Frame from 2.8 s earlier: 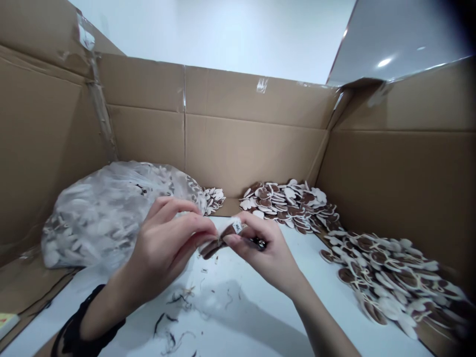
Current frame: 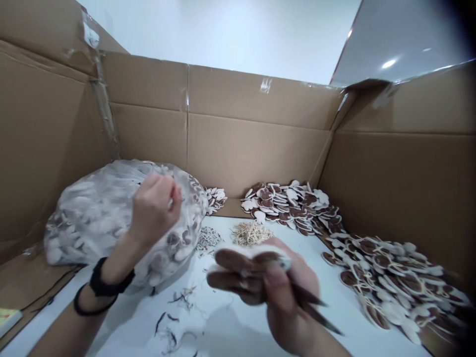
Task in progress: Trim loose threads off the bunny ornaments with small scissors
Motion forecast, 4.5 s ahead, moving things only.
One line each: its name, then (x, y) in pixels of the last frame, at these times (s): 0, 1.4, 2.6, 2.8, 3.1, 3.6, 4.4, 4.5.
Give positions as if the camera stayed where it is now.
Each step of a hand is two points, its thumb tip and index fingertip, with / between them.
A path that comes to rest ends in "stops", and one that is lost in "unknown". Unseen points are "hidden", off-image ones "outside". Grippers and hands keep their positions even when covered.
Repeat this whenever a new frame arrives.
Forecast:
small black thread scissors: (311, 305) (255, 241) (242, 260) (238, 257) (260, 281) (262, 243) (258, 276) (268, 273)
brown and white bunny ornament: (245, 275) (222, 240) (218, 249) (221, 248) (220, 276) (197, 318) (222, 274) (223, 281)
left hand: (177, 191)/(174, 210) (218, 221)/(207, 238) (226, 242)/(222, 255) (223, 239)/(220, 254) (217, 262)/(216, 282) (222, 296)/(207, 326) (235, 270)/(220, 279) (237, 279)/(226, 285)
right hand: (253, 246)/(242, 270) (221, 244)/(220, 254) (237, 246)/(235, 250) (245, 244)/(232, 249) (238, 267)/(248, 278) (245, 251)/(254, 282) (236, 260)/(244, 278) (235, 261)/(250, 282)

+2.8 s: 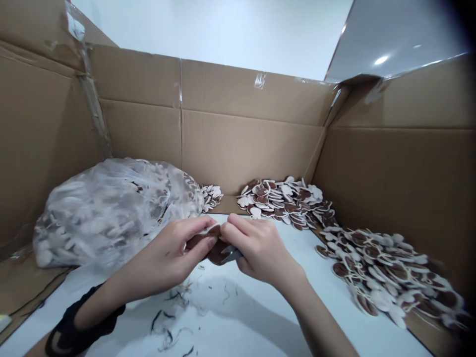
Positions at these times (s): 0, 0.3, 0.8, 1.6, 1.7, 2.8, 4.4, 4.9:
small black thread scissors: (231, 254) (252, 277) (254, 239) (251, 271) (260, 268) (264, 200) hidden outside
brown and white bunny ornament: (214, 245) (212, 273) (187, 316) (215, 271) (215, 278) (179, 237) hidden hidden
left hand: (216, 236)/(213, 251) (209, 259)/(208, 279) (212, 292)/(197, 323) (227, 266)/(213, 275) (229, 276)/(219, 281) (188, 224)/(186, 235) unknown
right hand: (238, 241)/(226, 246) (231, 264)/(240, 274) (236, 247)/(245, 278) (228, 257)/(236, 274) (227, 257)/(242, 278) (244, 189)/(247, 211) unknown

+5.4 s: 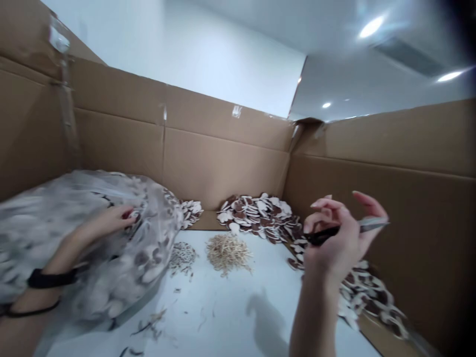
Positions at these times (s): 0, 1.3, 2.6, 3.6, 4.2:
small black thread scissors: (338, 231) (225, 235) (220, 239) (209, 247) (215, 248)
brown and white bunny ornament: hidden (192, 228) (195, 232) (198, 243) (198, 248)
right hand: (336, 209)/(362, 199) (211, 222)/(207, 238) (207, 230)/(208, 242) (180, 250)/(207, 252) (194, 236)/(204, 257)

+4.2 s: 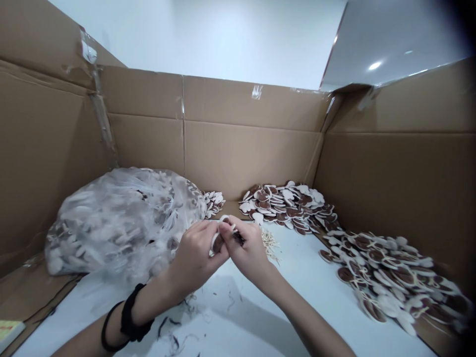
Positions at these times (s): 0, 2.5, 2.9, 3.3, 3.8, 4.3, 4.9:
small black thread scissors: (238, 237) hidden hidden (239, 231) (223, 247) (223, 243) (213, 242)
brown and white bunny ornament: (221, 236) (218, 224) (217, 234) (205, 233) (204, 230) (207, 232) (202, 242)
left hand: (223, 236)/(220, 248) (218, 225)/(226, 217) (221, 234)/(224, 234) (216, 216)/(210, 250) (206, 207)/(216, 237) (209, 212)/(219, 229) (204, 218)/(208, 231)
right hand: (216, 225)/(228, 245) (258, 209)/(260, 206) (265, 193)/(262, 192) (242, 235)/(240, 223) (218, 248)/(215, 250) (220, 247)/(216, 248) (221, 245)/(222, 248)

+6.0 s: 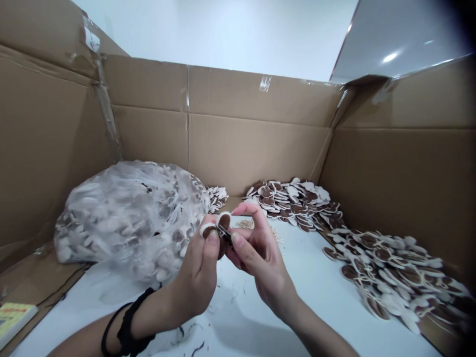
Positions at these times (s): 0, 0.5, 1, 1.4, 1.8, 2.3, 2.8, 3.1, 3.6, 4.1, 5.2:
small black thread scissors: (226, 237) (226, 233) (270, 234) (263, 246) (263, 254) (261, 235) (267, 227) (266, 226) (262, 240) (260, 208) (244, 250)
brown and white bunny ornament: (216, 233) (217, 232) (219, 231) (227, 239) (226, 236) (230, 228) (236, 221) (238, 219) (241, 219) (238, 201) (210, 228)
left hand: (215, 226)/(224, 244) (215, 223)/(225, 240) (210, 215)/(224, 216) (212, 225)/(224, 237) (208, 225)/(214, 246) (229, 234)/(230, 220) (230, 236)/(218, 244) (228, 228)/(223, 222) (217, 224)/(216, 239) (208, 271)/(207, 287) (209, 207)/(207, 227)
right hand: (233, 231)/(236, 221) (228, 232)/(232, 221) (241, 235)/(247, 212) (226, 247)/(237, 256) (231, 241)/(242, 258) (235, 223)/(243, 244) (241, 217)/(247, 237) (241, 217)/(247, 236) (230, 226)/(240, 225) (232, 208)/(238, 210) (216, 242)/(238, 258)

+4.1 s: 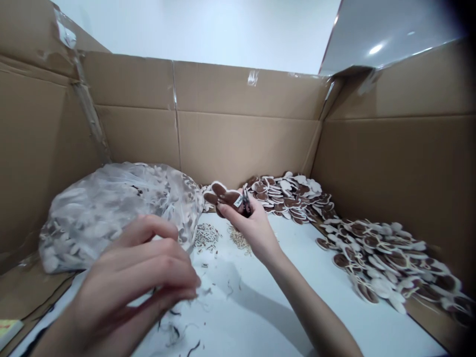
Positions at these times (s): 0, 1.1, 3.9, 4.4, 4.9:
small black thread scissors: (247, 204) (229, 249) outside outside (333, 229)
brown and white bunny ornament: (225, 199) (194, 228) hidden hidden hidden
left hand: (189, 274)/(188, 290) (193, 207)/(192, 227) (180, 210)/(175, 220) (180, 204)/(181, 206) (164, 185)/(166, 172)
right hand: (219, 206)/(225, 208) (200, 243)/(224, 257) outside unknown

